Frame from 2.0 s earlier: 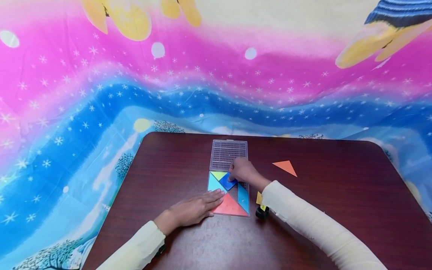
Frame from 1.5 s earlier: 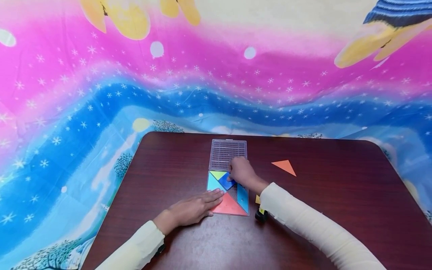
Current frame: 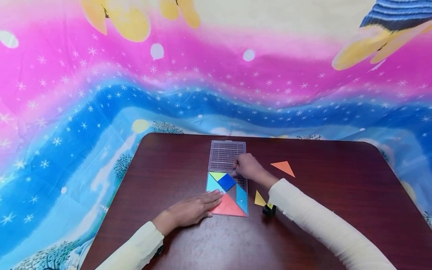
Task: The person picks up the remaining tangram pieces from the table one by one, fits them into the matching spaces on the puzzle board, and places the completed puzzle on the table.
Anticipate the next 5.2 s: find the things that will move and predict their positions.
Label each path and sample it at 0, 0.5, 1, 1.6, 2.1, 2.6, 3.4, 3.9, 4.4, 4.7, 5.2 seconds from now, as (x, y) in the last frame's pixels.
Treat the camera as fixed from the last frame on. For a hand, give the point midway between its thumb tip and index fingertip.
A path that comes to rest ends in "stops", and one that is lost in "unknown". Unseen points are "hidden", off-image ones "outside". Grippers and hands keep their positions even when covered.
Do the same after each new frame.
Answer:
yellow triangle tangram piece: (260, 200) (260, 200) (258, 199) (259, 197) (260, 197) (262, 196) (254, 185) (250, 181) (243, 178) (240, 179) (236, 184)
right hand: (236, 173) (259, 189) (261, 200) (262, 199) (263, 199) (264, 194) (256, 179) (252, 175) (245, 173) (243, 176) (238, 180)

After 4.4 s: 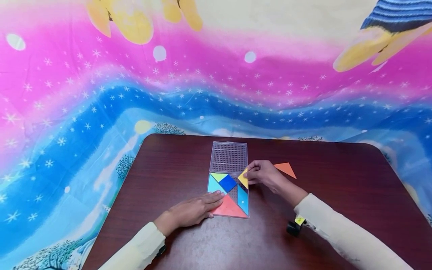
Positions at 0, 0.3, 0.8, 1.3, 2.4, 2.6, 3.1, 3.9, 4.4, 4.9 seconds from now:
yellow triangle tangram piece: (244, 178) (241, 180) (237, 185) (234, 191) stops
right hand: (247, 174) (244, 177) (239, 181) (235, 188) (235, 190) (236, 190) (235, 188) stops

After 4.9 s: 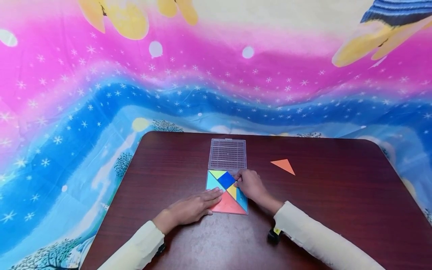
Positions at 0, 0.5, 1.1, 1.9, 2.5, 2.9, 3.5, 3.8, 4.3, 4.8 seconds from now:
orange triangle tangram piece: (284, 165) (283, 164) (281, 163) (283, 164) (270, 160) (265, 154) (256, 151) (252, 150) (245, 153) (239, 161)
right hand: (237, 183) (267, 164) (285, 164) (284, 160) (273, 157) (269, 150) (259, 147) (256, 147) (248, 149) (242, 157)

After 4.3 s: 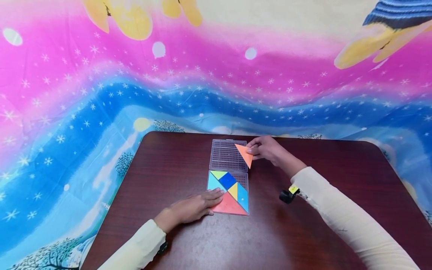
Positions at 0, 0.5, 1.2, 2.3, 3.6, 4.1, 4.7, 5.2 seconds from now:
orange triangle tangram piece: (246, 154) (241, 162) (240, 173) (241, 177) stops
right hand: (249, 150) (243, 157) (241, 168) (241, 174) stops

